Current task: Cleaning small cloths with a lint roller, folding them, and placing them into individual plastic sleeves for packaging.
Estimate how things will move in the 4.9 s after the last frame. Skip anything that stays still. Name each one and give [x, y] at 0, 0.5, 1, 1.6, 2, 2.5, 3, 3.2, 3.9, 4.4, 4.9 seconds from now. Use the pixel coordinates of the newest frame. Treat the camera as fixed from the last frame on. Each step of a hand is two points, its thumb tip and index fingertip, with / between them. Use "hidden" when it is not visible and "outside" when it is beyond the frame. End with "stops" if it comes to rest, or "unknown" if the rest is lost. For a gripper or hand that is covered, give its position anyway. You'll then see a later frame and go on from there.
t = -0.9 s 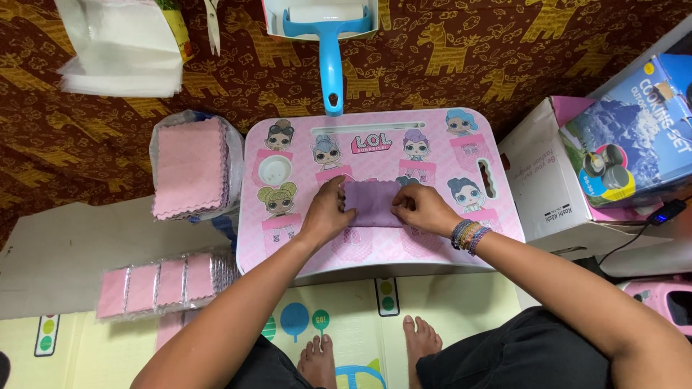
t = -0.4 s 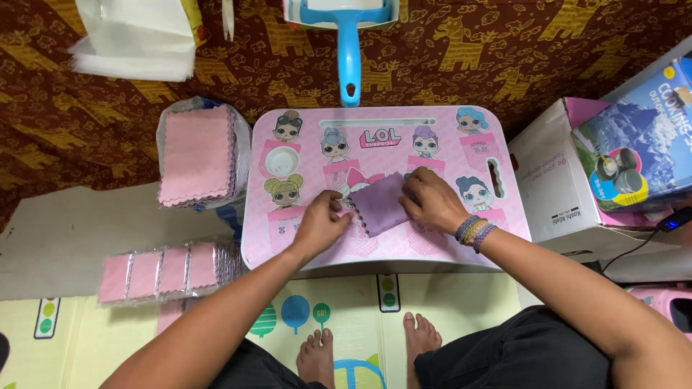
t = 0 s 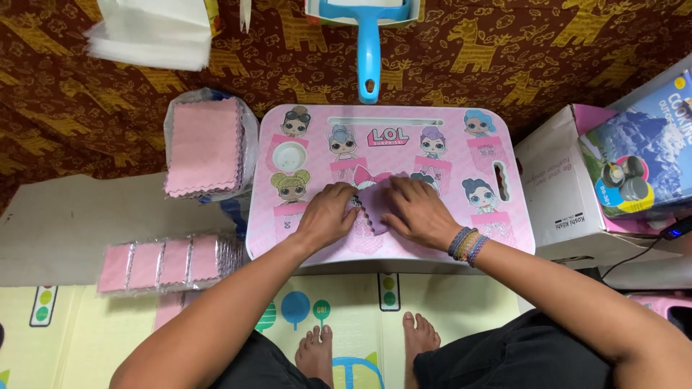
blue lint roller: [368, 32] [368, 32] [368, 32] [368, 32] [368, 32] [363, 9] [395, 198] [392, 217] [415, 224] [393, 193] [402, 183]
left hand: [354, 210]/[356, 192] [354, 213]/[358, 196] [349, 223]/[342, 209] [351, 246]/[352, 224] [343, 267]/[352, 226] [341, 262]/[351, 222] [329, 229]/[332, 206] [329, 230]/[332, 205] [359, 285]/[374, 248] [364, 287]/[377, 254] [317, 219]/[318, 200]
right hand: [384, 214]/[387, 192] [376, 221]/[383, 192] [409, 215]/[406, 194] [391, 219]/[392, 193] [390, 158]/[393, 147] [352, 38]/[344, 39] [402, 218]/[395, 216] [398, 236]/[393, 235] [422, 242]/[412, 239] [395, 205]/[390, 209] [425, 188]/[420, 191]

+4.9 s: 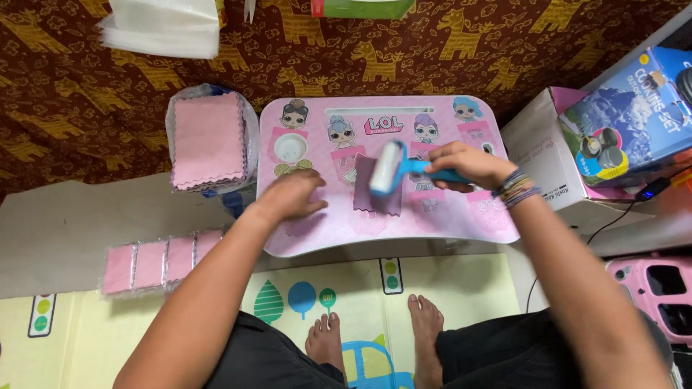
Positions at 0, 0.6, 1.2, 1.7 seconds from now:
blue lint roller: [405, 168] [383, 190] [417, 165] [425, 185]
left hand: [326, 207]/[325, 190] [319, 205]/[320, 187] [353, 232]/[360, 207] [405, 259]/[406, 213]
right hand: [428, 170]/[423, 174] [402, 188]/[399, 193] [436, 184]/[420, 181] [431, 200]/[423, 205]

